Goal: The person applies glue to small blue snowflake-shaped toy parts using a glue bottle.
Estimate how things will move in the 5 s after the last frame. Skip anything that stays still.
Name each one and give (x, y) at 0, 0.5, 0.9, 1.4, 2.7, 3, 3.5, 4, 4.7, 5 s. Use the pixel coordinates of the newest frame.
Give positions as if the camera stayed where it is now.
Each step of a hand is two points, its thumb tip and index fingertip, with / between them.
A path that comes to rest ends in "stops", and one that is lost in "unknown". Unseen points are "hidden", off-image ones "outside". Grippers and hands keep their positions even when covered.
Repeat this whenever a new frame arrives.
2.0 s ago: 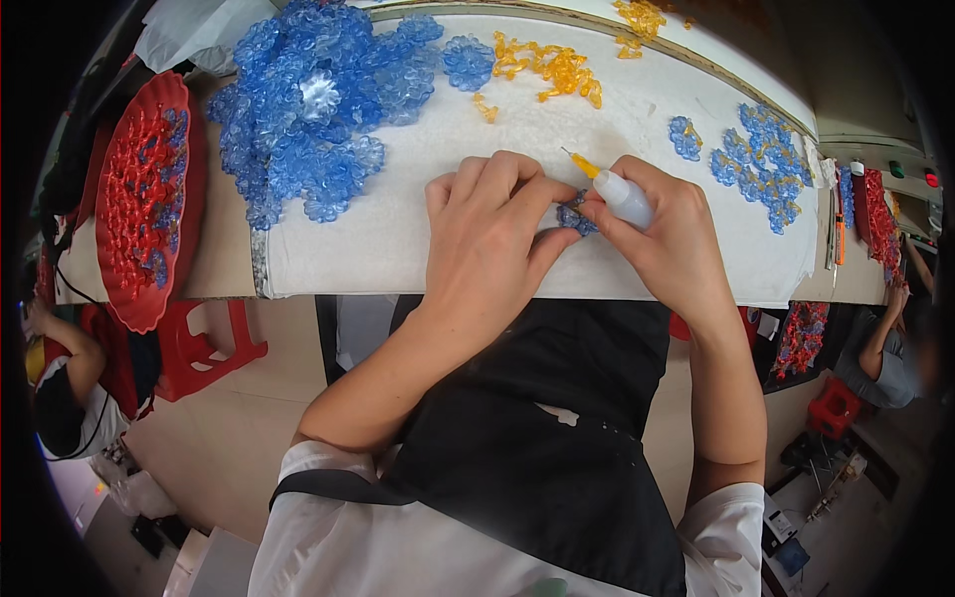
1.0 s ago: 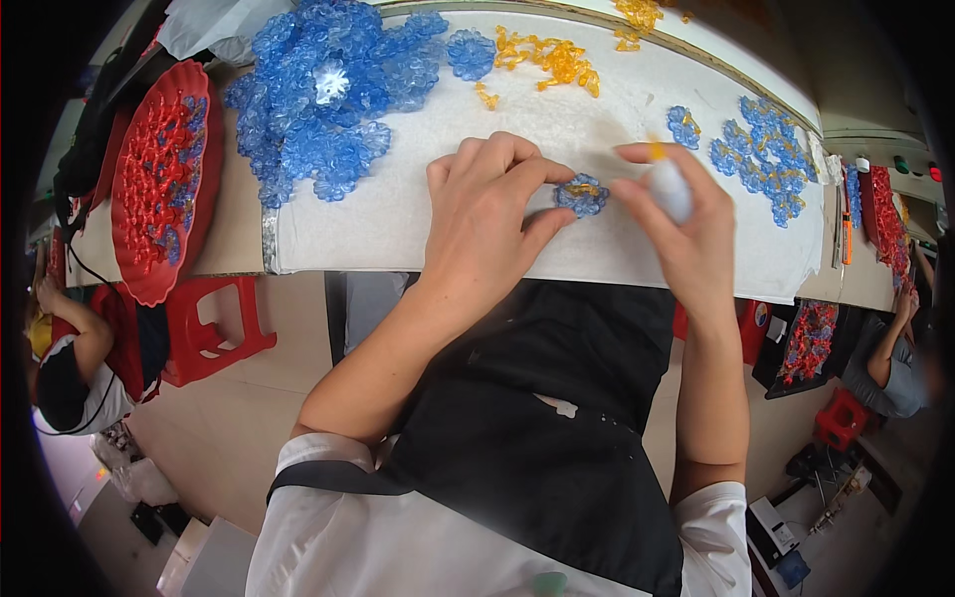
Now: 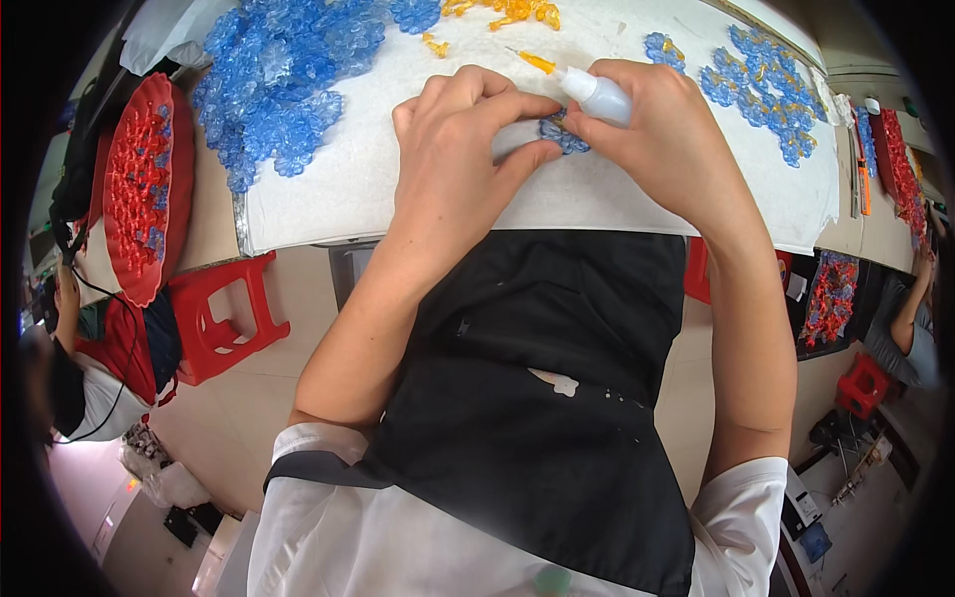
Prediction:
glue bottle with yellow nozzle: (594, 94) (583, 76) (580, 85) (767, 196) (691, 179) (675, 165) (664, 163) (640, 169) (634, 172) (692, 161)
blue snowflake toy part: (566, 134) (568, 131) (566, 133) (663, 98) (679, 106) stops
left hand: (549, 153)/(546, 116) (551, 149)/(549, 113) (549, 150)/(549, 115) (618, 86)/(613, 40) (526, 174)/(532, 113) (525, 175)/(520, 113) (526, 175)/(521, 125) (528, 174)/(523, 122) (529, 176)/(521, 123) (482, 110)/(486, 64)
right hand: (572, 115)/(592, 103) (573, 111)/(590, 102) (572, 112)/(585, 85) (721, 182)/(724, 167) (668, 192)/(679, 143) (659, 180)/(665, 117) (634, 177)/(673, 141) (602, 188)/(650, 152) (594, 189)/(641, 155) (661, 176)/(699, 148)

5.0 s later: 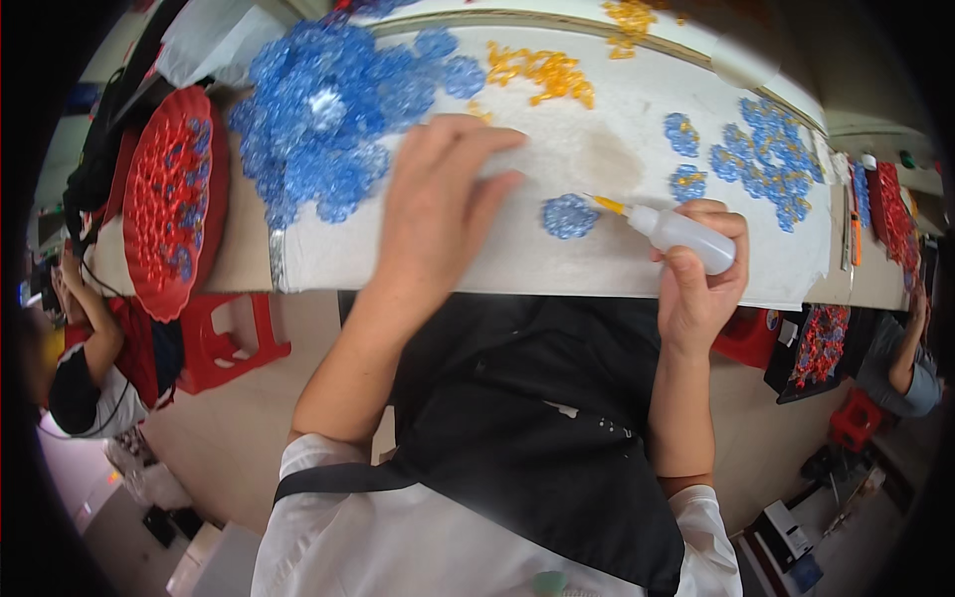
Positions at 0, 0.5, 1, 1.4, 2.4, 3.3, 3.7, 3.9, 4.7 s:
glue bottle with yellow nozzle: (682, 237) (620, 209) (612, 201) (587, 204) (614, 197) (592, 213) (588, 211) (587, 200) (486, 181)
blue snowflake toy part: (569, 216) (569, 216) (569, 216) (569, 216) (555, 219) (552, 217) (551, 220) (548, 217) hidden
small yellow plastic piece: (479, 110) (507, 136) (537, 165) (559, 188) (554, 210) hidden hidden hidden hidden
left hand: (502, 183)/(509, 143) (435, 127)/(447, 111) (446, 139)/(457, 126) (531, 203)/(541, 195) (536, 243)/(537, 202) (542, 238)/(535, 200) (544, 236)/(542, 200) (543, 233)/(540, 198) (476, 222)/(469, 188)
right hand: (654, 251)/(689, 224) (593, 223)/(608, 178) (573, 211)/(590, 176) (554, 207)/(568, 185) (571, 208)/(576, 204) (562, 208)/(586, 206) (562, 206)/(584, 202) (558, 202)/(579, 196) (511, 209)/(522, 190)

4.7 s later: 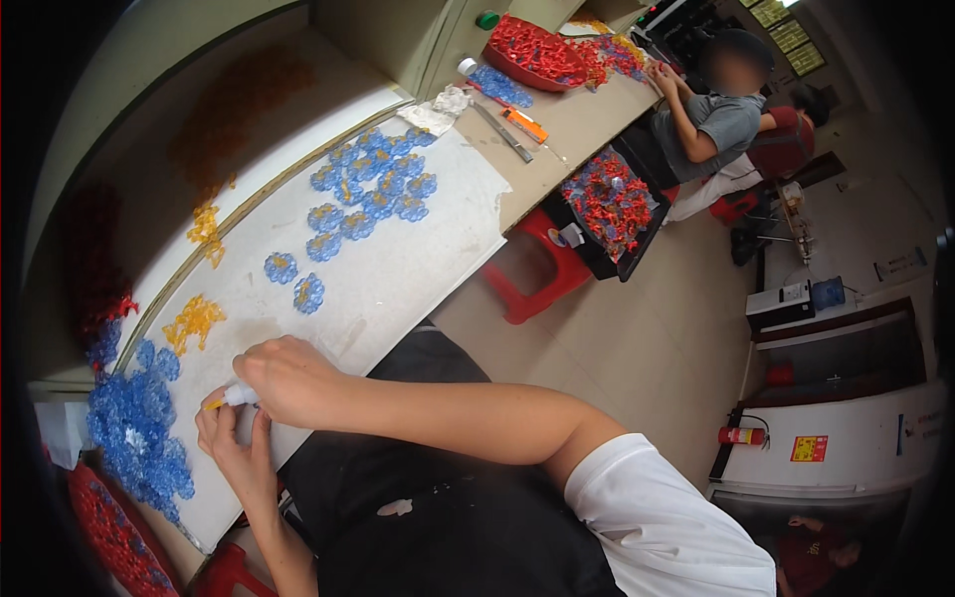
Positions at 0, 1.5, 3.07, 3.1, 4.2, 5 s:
glue bottle with yellow nozzle: (239, 394) (370, 272) (316, 349) (316, 350) (331, 318) (329, 305)
blue snowflake toy part: (166, 364) (166, 364) (257, 385) stops
left hand: (263, 418)/(241, 403) (271, 284)/(255, 250) (282, 396)/(257, 379) (282, 396)/(257, 379) (263, 375)/(242, 357) (245, 278)/(231, 276)
right hand: (267, 396)/(260, 380) (335, 291)/(331, 280) (312, 375)/(308, 334) (312, 376)/(308, 334) (323, 346)/(328, 306) (311, 321)/(313, 293)

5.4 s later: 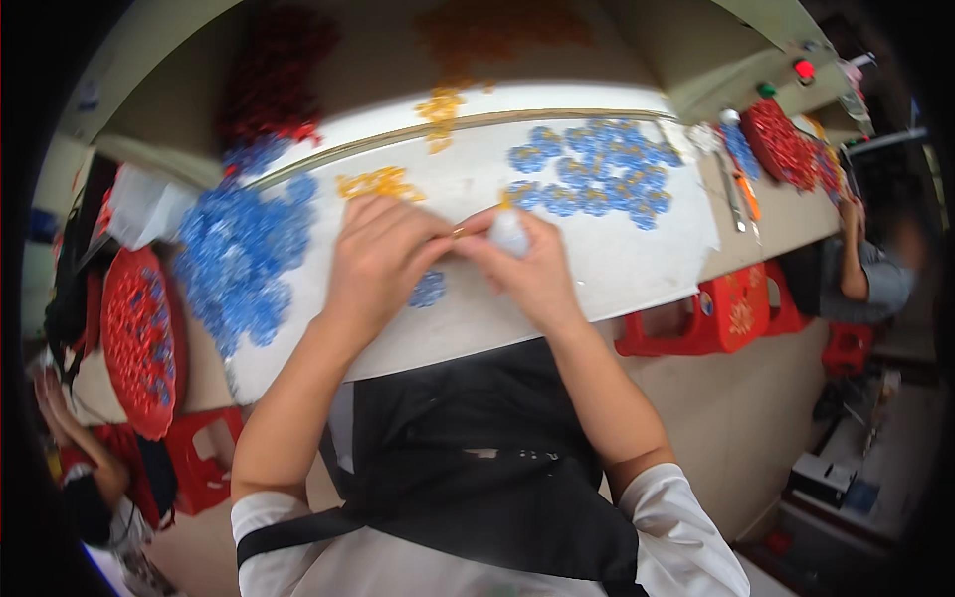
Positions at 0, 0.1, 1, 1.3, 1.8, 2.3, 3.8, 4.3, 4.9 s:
glue bottle with yellow nozzle: (509, 231) (500, 245) (479, 256) (477, 257) (461, 263) (464, 250) (565, 277) (569, 280) (531, 257)
blue snowflake toy part: (425, 288) (425, 288) (432, 284) (432, 284) (428, 283) (433, 279) (498, 155) stops
blue snowflake toy part: hidden hidden hidden hidden hidden hidden hidden (404, 270) (434, 270)
small yellow plastic piece: (455, 233) (449, 254) (435, 276) (434, 275) hidden hidden (498, 151) stops
left hand: (450, 242)/(444, 234) (438, 263)/(436, 253) (433, 305)/(417, 274) (435, 304)/(418, 275) (434, 298)/(418, 270) (433, 292)/(423, 266) (335, 206)/(308, 170) (418, 288)/(408, 272) (430, 294)/(418, 262)
right hand: (464, 243)/(468, 225) (455, 256)/(457, 238) (448, 273)/(452, 264) (451, 272)/(454, 262) (442, 276)/(453, 261) (437, 268)/(448, 252) (525, 271)/(528, 257) (530, 277)/(533, 254) (515, 278)/(525, 244)

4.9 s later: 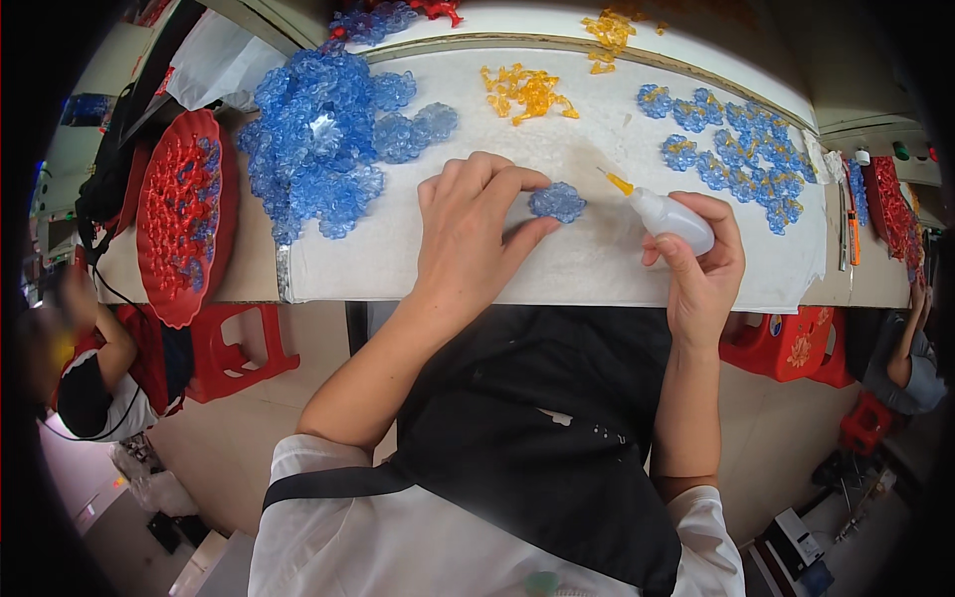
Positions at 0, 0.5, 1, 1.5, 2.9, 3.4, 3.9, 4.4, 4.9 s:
glue bottle with yellow nozzle: (671, 221) (643, 231) (636, 228) (680, 225) (625, 183) (609, 190) (592, 184) (634, 182) (715, 254)
blue snowflake toy part: (557, 203) (561, 202) (559, 203) (569, 202) (564, 203) (565, 206) (559, 202) (573, 190) (628, 122)
small yellow plastic piece: hidden hidden hidden hidden (567, 194) (561, 195) (568, 191) (576, 187) (607, 149)
left hand: (544, 228)/(542, 189) (547, 226)/(543, 188) (546, 226)/(542, 188) (552, 217)/(546, 176) (554, 230)/(549, 187) (557, 230)/(552, 187) (556, 219)/(549, 184) (560, 212)/(552, 176) (631, 128)/(617, 79)
right hand: (651, 238)/(667, 205) (613, 247)/(646, 214) (606, 242)/(638, 213) (655, 233)/(687, 213) (578, 194)/(585, 188) (569, 197)/(583, 187) (569, 194)/(584, 183) (592, 183)/(610, 166) (675, 227)/(684, 214)

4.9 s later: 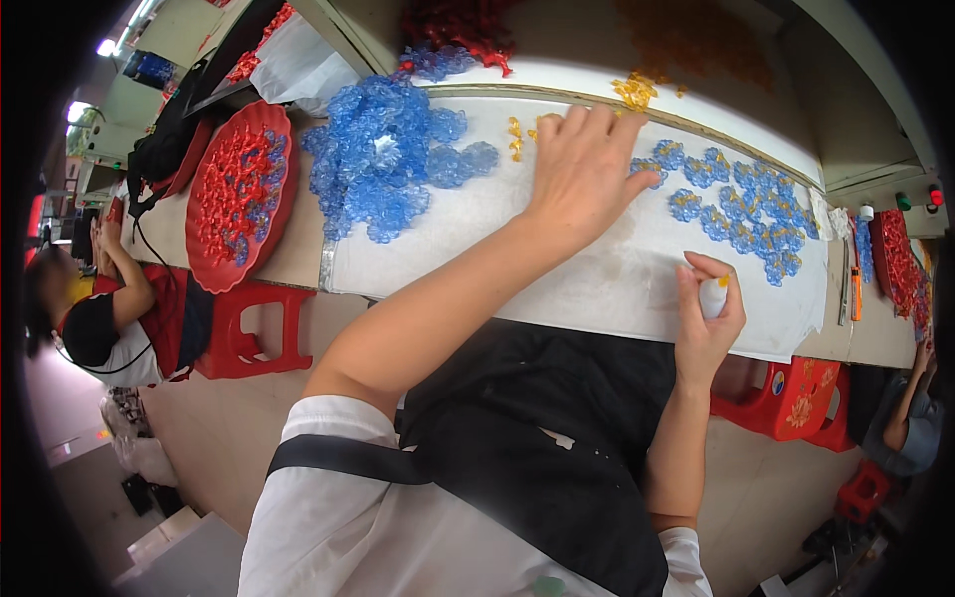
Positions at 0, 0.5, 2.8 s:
glue bottle with yellow nozzle: (713, 297) (708, 292) (648, 272)
blue snowflake toy part: (477, 158) hidden (583, 240)
small yellow plastic piece: (624, 196) (652, 167) (652, 167)
left hand: (648, 180)/(639, 135) (528, 233)/(542, 213) (569, 262)/(571, 225)
right hand: (679, 270)/(688, 260) (682, 276)/(707, 251) (623, 279)/(652, 255)

